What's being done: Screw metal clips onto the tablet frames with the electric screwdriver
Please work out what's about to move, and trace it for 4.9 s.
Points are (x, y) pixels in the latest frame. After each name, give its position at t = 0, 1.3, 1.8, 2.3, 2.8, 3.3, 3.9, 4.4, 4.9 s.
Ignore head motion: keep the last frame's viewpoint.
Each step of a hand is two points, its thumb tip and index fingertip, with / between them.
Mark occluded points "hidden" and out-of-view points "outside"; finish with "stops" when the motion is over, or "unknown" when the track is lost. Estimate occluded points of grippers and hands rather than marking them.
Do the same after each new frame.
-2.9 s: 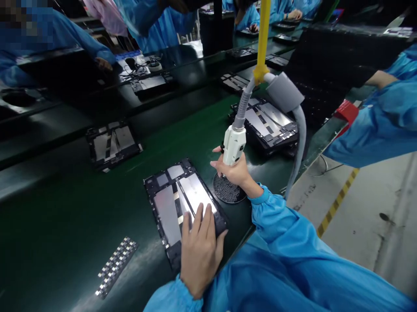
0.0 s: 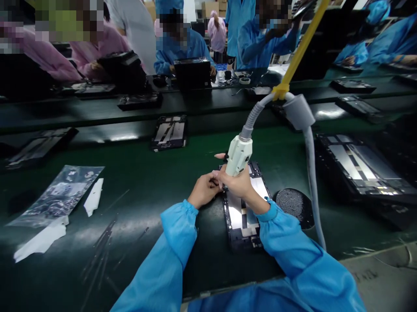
white electric screwdriver: (238, 158) (336, 172) (312, 178) (317, 179) (252, 158) (258, 160) (239, 154) (228, 157) (272, 152)
strip of metal clips: hidden (187, 208) (190, 215) (193, 222) (194, 215) (176, 208) stops
left hand: (223, 187)/(223, 187) (191, 213)/(181, 208) unknown
right hand: (213, 174)/(215, 158) (286, 178)/(293, 173) (283, 182)/(289, 179) (285, 182)/(291, 175) (226, 173)/(228, 162) (226, 173)/(231, 161) (212, 166)/(215, 154) (206, 171)/(210, 165) (228, 164)/(235, 152)

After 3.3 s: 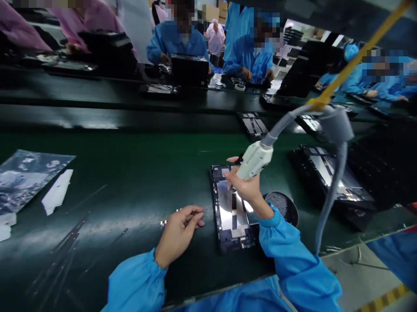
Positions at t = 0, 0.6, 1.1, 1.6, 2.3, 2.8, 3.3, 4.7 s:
white electric screwdriver: (253, 162) (236, 155) (224, 157) (270, 155) (253, 191) (256, 191) (260, 191) (302, 177)
black tablet frame with silver panels: (235, 208) (235, 208) (235, 208) (235, 208) (190, 122) (174, 123) stops
black tablet frame with silver panels: (254, 125) (254, 125) (254, 125) (254, 125) (254, 125) (221, 125) hidden (234, 204)
left hand: (202, 214)/(205, 213) (187, 202)/(187, 199) (184, 202)/(188, 197) (218, 235)/(237, 228) (192, 146)/(193, 140) (229, 138)/(231, 134) unknown
right hand: (222, 172)/(228, 161) (207, 165)/(211, 153) (201, 170)/(206, 164) (226, 163)/(234, 153) (240, 200)/(244, 194) (232, 205)/(230, 197) (248, 200)/(247, 191) (279, 179)/(283, 174)

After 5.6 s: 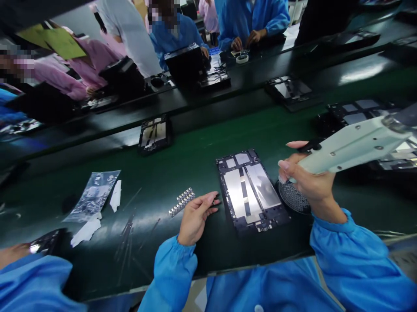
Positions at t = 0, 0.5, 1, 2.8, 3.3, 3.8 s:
white electric screwdriver: (349, 147) (306, 151) (233, 151) (345, 145) (309, 146) (331, 147)
strip of metal clips: (182, 202) (182, 202) (182, 202) hidden hidden (192, 201)
left hand: (214, 198)/(214, 197) (225, 182)/(223, 184) (222, 181)/(222, 182) unknown
right hand: (278, 162)/(289, 146) (249, 168)/(257, 151) (207, 168)/(211, 156) (292, 155)/(303, 151) (276, 159)/(284, 153) (281, 157)/(289, 148)

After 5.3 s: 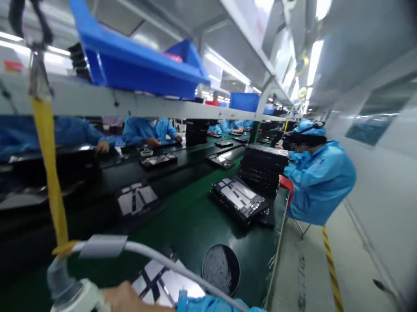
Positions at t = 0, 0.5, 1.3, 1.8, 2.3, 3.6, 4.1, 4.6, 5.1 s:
white electric screwdriver: hidden hidden (172, 290) outside (180, 283) (215, 225) (228, 219) (169, 256) (124, 283)
black tablet frame with silver panels: (166, 284) (129, 291) outside outside stops
black tablet frame with silver panels: (136, 199) (136, 199) (136, 199) (127, 206) hidden outside outside stops

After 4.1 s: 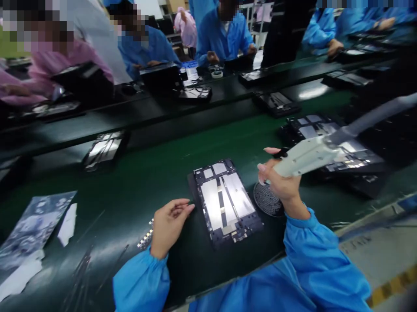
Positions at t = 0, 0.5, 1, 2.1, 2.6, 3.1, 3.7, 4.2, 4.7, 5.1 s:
white electric screwdriver: (306, 157) (229, 161) (198, 166) (198, 175) (222, 176) (255, 178) (286, 153) (280, 155) (277, 155) (217, 160)
strip of metal clips: (147, 236) (147, 236) (147, 236) (147, 236) (154, 228) (156, 229) (149, 232) stops
left hand: (195, 204)/(191, 203) (198, 192)/(200, 194) (196, 194)/(197, 194) (191, 212)/(196, 205) (160, 227)/(153, 225) (157, 235)/(162, 232) (191, 204)/(188, 202) (186, 206)/(179, 200) (189, 209)/(186, 207) (192, 207)/(191, 204)
right hand: (257, 165)/(264, 152) (190, 181)/(195, 162) (173, 186)/(176, 168) (175, 189)/(183, 192) unknown

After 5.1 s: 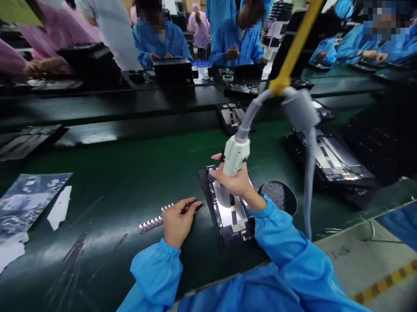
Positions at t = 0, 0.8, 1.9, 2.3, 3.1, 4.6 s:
white electric screwdriver: (235, 156) (223, 154) (259, 163) (243, 180) (246, 177) (310, 170)
black tablet frame with silver panels: (231, 205) (231, 205) (204, 182) (164, 134) (154, 126) (154, 126)
black tablet frame with silver panels: (233, 116) (233, 116) (233, 116) (233, 116) (233, 116) (225, 201)
left hand: (199, 200)/(196, 198) (188, 201)/(196, 197) (219, 217)/(217, 204) (165, 154)/(165, 154) unknown
right hand: (211, 171)/(216, 158) (198, 167)/(203, 156) (222, 173)/(227, 161) (222, 191)/(221, 179) (230, 181)/(229, 176) (282, 171)/(287, 169)

